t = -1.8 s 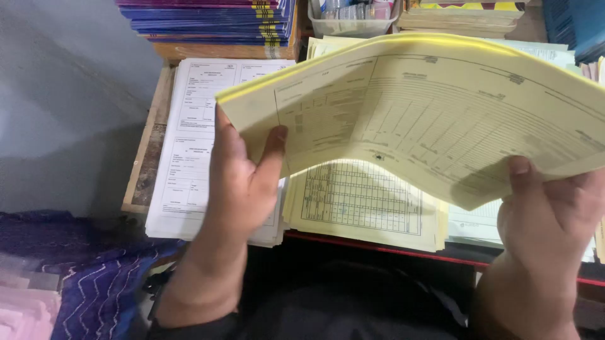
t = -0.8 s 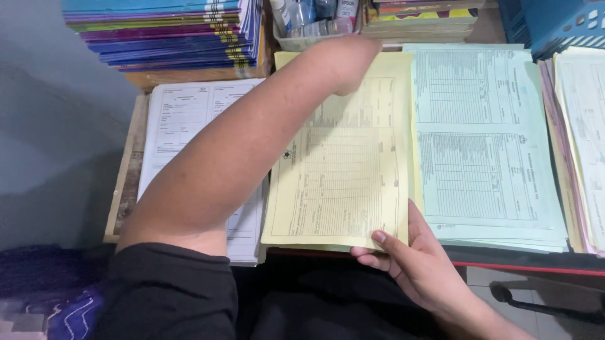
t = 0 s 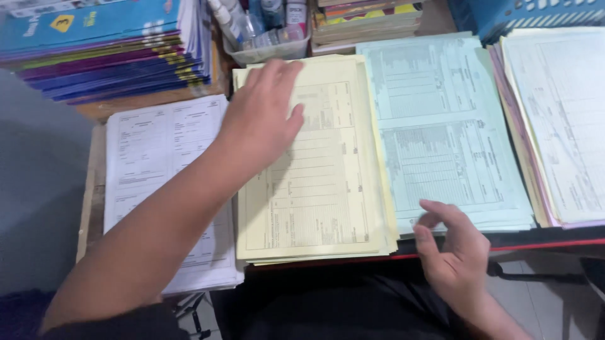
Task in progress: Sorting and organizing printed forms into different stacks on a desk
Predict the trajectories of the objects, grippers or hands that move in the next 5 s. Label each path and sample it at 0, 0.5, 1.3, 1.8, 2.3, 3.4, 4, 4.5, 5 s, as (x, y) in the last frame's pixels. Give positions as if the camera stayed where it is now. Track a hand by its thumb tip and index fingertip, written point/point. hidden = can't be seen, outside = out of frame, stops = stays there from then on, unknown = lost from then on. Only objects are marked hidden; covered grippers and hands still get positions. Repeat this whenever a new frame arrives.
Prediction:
bundle of pale yellow ruled forms with blue smudges: (562, 123) (562, 123) (599, 114) (592, 112) (590, 114) (587, 112) (588, 106) (581, 99) (551, 125)
left hand: (300, 107)/(298, 65) (272, 239)/(263, 214) (276, 244)/(265, 211) (268, 242)/(266, 214) stops
right hand: (420, 227)/(423, 204) (590, 154)/(588, 137) (541, 163)/(558, 146) (540, 167)/(553, 151) (532, 165)/(553, 149) (539, 169)/(555, 145) (545, 186)/(550, 135) (597, 164)/(590, 156) (580, 150)/(585, 140)

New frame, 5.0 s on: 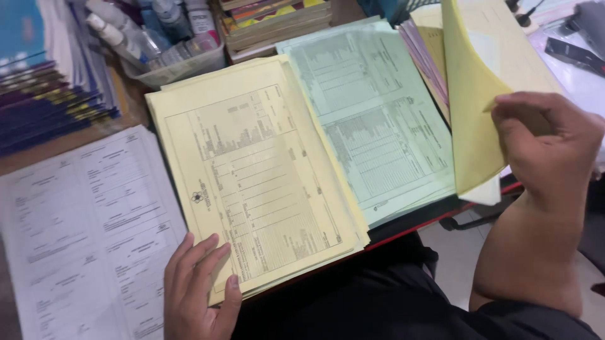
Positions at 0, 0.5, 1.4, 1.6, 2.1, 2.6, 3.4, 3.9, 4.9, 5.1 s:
bundle of pale yellow ruled forms with blue smudges: (477, 94) (262, 169) (266, 199) (264, 213) (277, 267) (279, 231) (289, 209) (275, 186) (260, 168) (249, 160)
left hand: (233, 278)/(227, 249) (232, 280)/(229, 250) (248, 272)/(223, 236) (224, 278)/(211, 312) (93, 284)/(197, 239) (175, 294)/(179, 241) (151, 285)/(147, 254) (107, 287)/(99, 258) (145, 249)/(85, 228) (141, 257)/(76, 258)
right hand: (500, 110)/(502, 100) (328, 240)/(302, 214) (391, 230)/(384, 241) (386, 264)/(380, 274) (454, 293)/(445, 293) (428, 201)/(403, 198) (389, 185)/(392, 181) (396, 128)/(419, 94) (377, 153)/(402, 118) (393, 155)/(415, 106)

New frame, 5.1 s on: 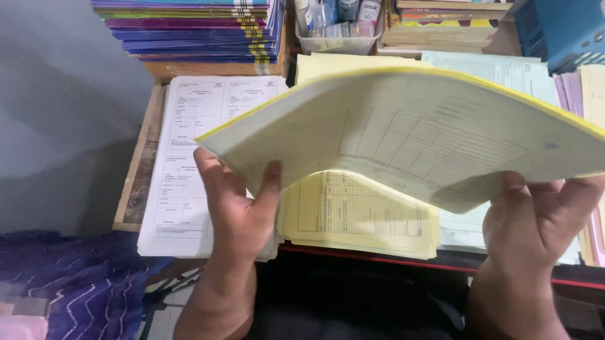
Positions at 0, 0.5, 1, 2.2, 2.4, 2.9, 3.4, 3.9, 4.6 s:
bundle of pale yellow ruled forms with blue smudges: (388, 127) (366, 124) (356, 144) (360, 161) stops
left hand: (275, 165)/(235, 144) (272, 169)/(248, 141) (318, 178)/(292, 134) (319, 222)/(294, 168) (308, 222)/(279, 171) (301, 226)/(285, 182) (303, 224)/(281, 184) (303, 228)/(285, 187) (302, 230)/(284, 186)
right hand: (510, 183)/(567, 142) (498, 176)/(520, 165) (399, 225)/(397, 202) (427, 208)/(429, 198) (426, 211)/(430, 194) (430, 216)/(433, 194) (433, 220)/(449, 176) (448, 222)/(441, 182) (446, 204)/(433, 181)

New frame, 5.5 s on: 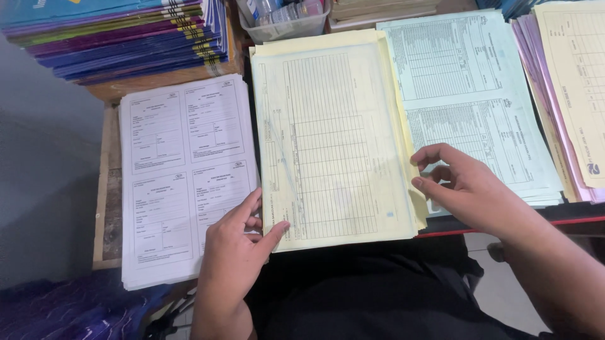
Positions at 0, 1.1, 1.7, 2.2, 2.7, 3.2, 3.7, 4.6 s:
bundle of pale yellow ruled forms with blue smudges: (333, 146) (331, 146) (329, 145) (329, 119) (327, 97) (357, 83) (366, 64) (354, 119)
left hand: (286, 227)/(260, 185) (286, 227)/(258, 186) (285, 227)/(259, 187) (288, 224)/(259, 191) (245, 142)/(253, 103) (262, 82)/(221, 47) (276, 97)/(234, 45) (243, 176)/(221, 151)
right hand: (416, 180)/(411, 169) (412, 183)/(404, 168) (394, 154)/(380, 142) (384, 134)/(377, 98) (427, 106)/(450, 48) (460, 62)/(514, 7) (466, 16)/outside (479, 119)/(487, 69)

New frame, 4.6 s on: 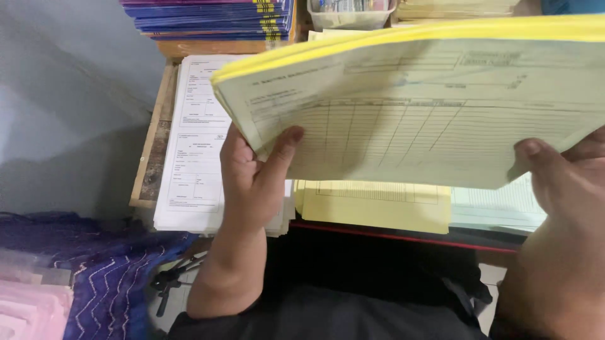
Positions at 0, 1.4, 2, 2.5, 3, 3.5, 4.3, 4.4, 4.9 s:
bundle of pale yellow ruled forms with blue smudges: (406, 109) (420, 103) (437, 105) (410, 104) (375, 178) (167, 165) (169, 136) (173, 136) (189, 141)
left hand: (298, 134)/(283, 109) (306, 127)/(266, 100) (304, 142)/(295, 132) (302, 134)/(300, 109) (258, 221)/(273, 187) (90, 222)/(91, 183) (107, 171)/(110, 141) (112, 170)/(115, 143) (124, 175)/(129, 149)
right hand: (529, 136)/(549, 87) (516, 129)/(554, 81) (521, 146)/(536, 108) (505, 148)/(523, 109) (536, 152)/(535, 165) (464, 180)/(450, 128) (453, 207)/(434, 178) (450, 208)/(431, 178) (397, 226)/(392, 191)

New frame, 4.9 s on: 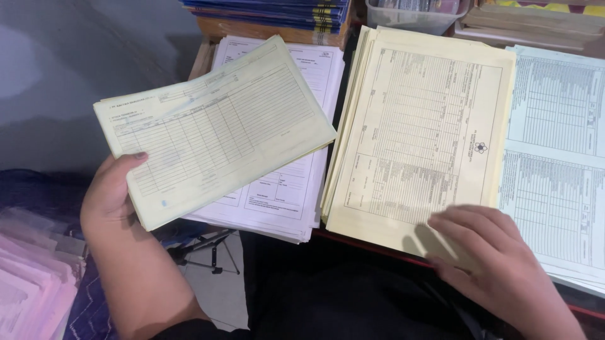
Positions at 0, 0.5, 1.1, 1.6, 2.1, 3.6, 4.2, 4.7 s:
bundle of pale yellow ruled forms with blue smudges: (216, 130) (220, 133) (215, 135) (165, 169) (162, 178) hidden hidden hidden
few yellow forms with flower logo: (425, 142) (423, 138) (450, 152) (250, 124) (237, 113) (218, 133) stops
left hand: (147, 159)/(154, 131) (148, 166)/(155, 144) (151, 167)/(156, 154) (163, 159)/(166, 152) (156, 160)/(162, 170) (156, 155)/(163, 152) (153, 165)/(159, 149) (154, 168)/(162, 154)
right hand: (431, 261)/(433, 224) (420, 243)/(406, 211) (459, 180)/(449, 179) (211, 172)/(200, 151) (186, 150)/(172, 131) (355, 172)/(329, 167) (353, 175)/(339, 177) (343, 176)/(319, 166)

